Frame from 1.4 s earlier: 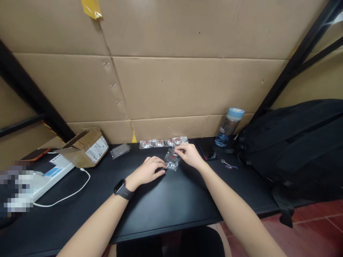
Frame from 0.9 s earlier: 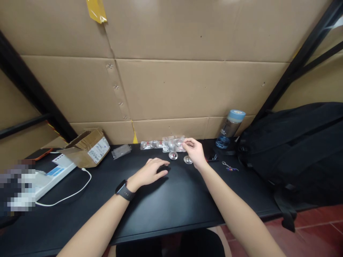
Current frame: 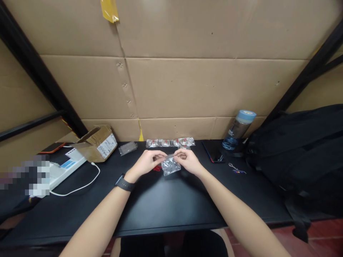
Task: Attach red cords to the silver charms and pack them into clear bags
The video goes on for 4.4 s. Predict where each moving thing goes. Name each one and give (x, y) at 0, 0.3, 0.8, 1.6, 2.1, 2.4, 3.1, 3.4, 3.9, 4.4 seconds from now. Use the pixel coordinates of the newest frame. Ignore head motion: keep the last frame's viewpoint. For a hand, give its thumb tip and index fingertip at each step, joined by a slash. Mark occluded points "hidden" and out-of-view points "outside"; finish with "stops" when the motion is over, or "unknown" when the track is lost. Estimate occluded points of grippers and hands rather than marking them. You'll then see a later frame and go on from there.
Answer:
clear plastic bag: (170, 165) (136, 138) (129, 147) (127, 150) stops
round silver charm: hidden (179, 154) (181, 155) (183, 154) (176, 156) (176, 157) (193, 159) hidden hidden hidden
short red cord: hidden hidden hidden hidden (173, 158) (173, 157) (159, 165) hidden hidden hidden
left hand: (165, 159)/(167, 158) (130, 137)/(127, 131) (124, 146)/(123, 138) (154, 149)/(155, 148) (171, 160)/(172, 158) (170, 162)/(171, 162) (159, 163)/(158, 166) (162, 165)/(161, 167) (165, 164)/(165, 167) (167, 160)/(169, 160)
right hand: (174, 158)/(174, 157) (178, 155)/(178, 153) (180, 161)/(176, 154) (180, 160)/(178, 151) (173, 164)/(173, 152) (174, 166)/(170, 154) (195, 163)/(192, 158) (183, 159)/(179, 150) (183, 159)/(178, 154) (177, 158)/(175, 159)

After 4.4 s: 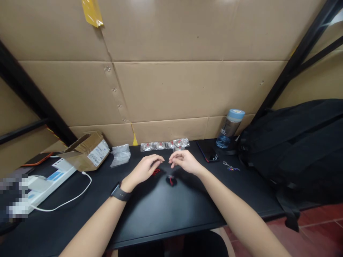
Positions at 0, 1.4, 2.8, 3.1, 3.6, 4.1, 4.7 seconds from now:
clear plastic bag: hidden hidden (178, 145) (179, 146) (170, 151) (164, 160) (169, 158)
round silver charm: (171, 180) (179, 154) hidden hidden hidden hidden hidden
short red cord: (171, 181) (156, 165) hidden hidden hidden hidden hidden
left hand: (161, 163)/(164, 163) (155, 164)/(154, 166) (157, 167)/(159, 168) (157, 167)/(159, 169) (163, 160)/(163, 155) (164, 156)/(160, 160) (167, 161)/(169, 163)
right hand: (172, 160)/(170, 161) (180, 151)/(180, 152) (178, 149)/(179, 146) (180, 148)/(179, 143) (173, 152)/(173, 151) (167, 162)/(167, 158) (174, 152)/(176, 152)

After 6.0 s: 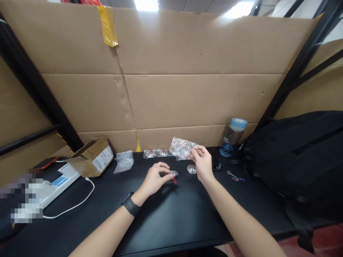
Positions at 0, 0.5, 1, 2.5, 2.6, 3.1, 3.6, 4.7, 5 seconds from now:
clear plastic bag: (182, 148) (168, 157) (166, 168) (124, 158) (125, 157) (125, 156) (124, 160) stops
round silver charm: (174, 174) (174, 186) (174, 186) (177, 186) (177, 186) (176, 185) (174, 183) (177, 164) (190, 166)
short red cord: hidden hidden hidden hidden hidden hidden hidden (160, 169) (155, 177)
left hand: (174, 176)/(172, 175) (165, 163)/(165, 161) (162, 164)/(161, 158) (121, 158)/(124, 157) (123, 161)/(125, 160) (134, 160)/(132, 157) (162, 173)/(164, 172) (157, 169)/(158, 171) (153, 175)/(152, 178)
right hand: (190, 150)/(192, 149) (174, 164)/(180, 157) (172, 167)/(175, 161) (180, 198)/(170, 183) (180, 198)/(170, 183) (181, 197)/(173, 185) (178, 188)/(177, 186) (175, 172)/(171, 160) (192, 171)/(187, 165)

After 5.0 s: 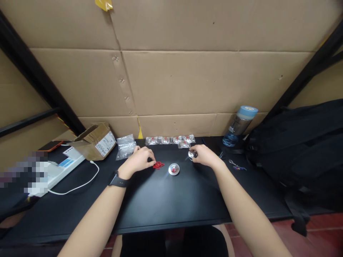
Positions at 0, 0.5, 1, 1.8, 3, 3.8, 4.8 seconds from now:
clear plastic bag: (184, 145) (184, 145) (184, 145) (184, 145) (179, 157) (180, 158) (175, 159)
round silver charm: (174, 169) (176, 169) (174, 155) (176, 157) hidden hidden hidden
short red cord: (174, 170) (175, 171) (175, 166) (174, 158) hidden hidden hidden
left hand: (155, 161)/(154, 163) (176, 170)/(176, 172) (168, 155)/(170, 157) (171, 159)/(170, 157) (163, 161)/(167, 162) (171, 167)/(173, 167) (170, 153)/(166, 145)
right hand: (194, 159)/(189, 153) (188, 159)/(184, 152) (169, 160)/(169, 152) (172, 164)/(167, 152) (181, 160)/(179, 155) (185, 150)/(183, 151) (181, 147)/(181, 144)

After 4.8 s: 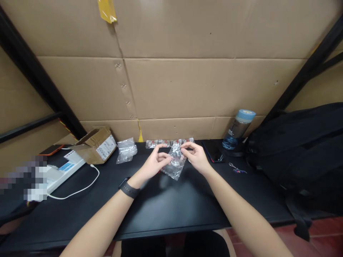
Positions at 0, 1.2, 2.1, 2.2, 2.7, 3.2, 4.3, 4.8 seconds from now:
clear plastic bag: (175, 162) (164, 148) (126, 149) stops
round silver charm: hidden (176, 163) (177, 162) (176, 162) (176, 162) (175, 158) (193, 158) (193, 158)
short red cord: hidden hidden hidden hidden (177, 163) (170, 159) (162, 165) hidden
left hand: (170, 156)/(166, 148) (158, 154)/(163, 153) (155, 155)/(157, 153) (161, 159)/(163, 157) (164, 162)/(166, 161) (169, 160)/(170, 159) (160, 163)/(161, 164) (161, 163)/(162, 164)
right hand: (181, 150)/(181, 147) (176, 156)/(178, 148) (175, 170)/(175, 158) (174, 168)/(174, 158) (176, 168)/(173, 160) (171, 163)/(173, 152) (194, 162)/(190, 156) (193, 164)/(187, 157)

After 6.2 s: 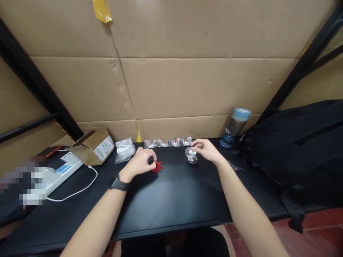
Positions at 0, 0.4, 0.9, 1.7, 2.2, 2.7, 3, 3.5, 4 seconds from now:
clear plastic bag: (186, 141) (186, 141) (189, 142) (177, 147) (168, 158) (169, 148) (147, 145) (126, 147) (125, 148)
round silver charm: (190, 152) (192, 159) (192, 159) (192, 159) hidden hidden hidden hidden hidden
round silver charm: hidden hidden hidden (180, 159) (180, 159) (180, 159) (180, 159) (180, 157) (172, 155)
left hand: (155, 163)/(156, 162) (153, 166)/(153, 166) (159, 161)/(156, 162) (165, 156)/(166, 151) (167, 155)/(164, 149) (163, 160)/(170, 153) (146, 148)/(150, 148) (125, 154)/(132, 147) (169, 158)/(169, 155)
right hand: (190, 150)/(190, 148) (194, 151)/(191, 149) (193, 145)/(190, 142) (186, 142)/(186, 141) (171, 157)/(174, 146) (173, 153)/(176, 143) (177, 154)/(175, 146) (179, 159)/(178, 155) (169, 159)/(172, 150)

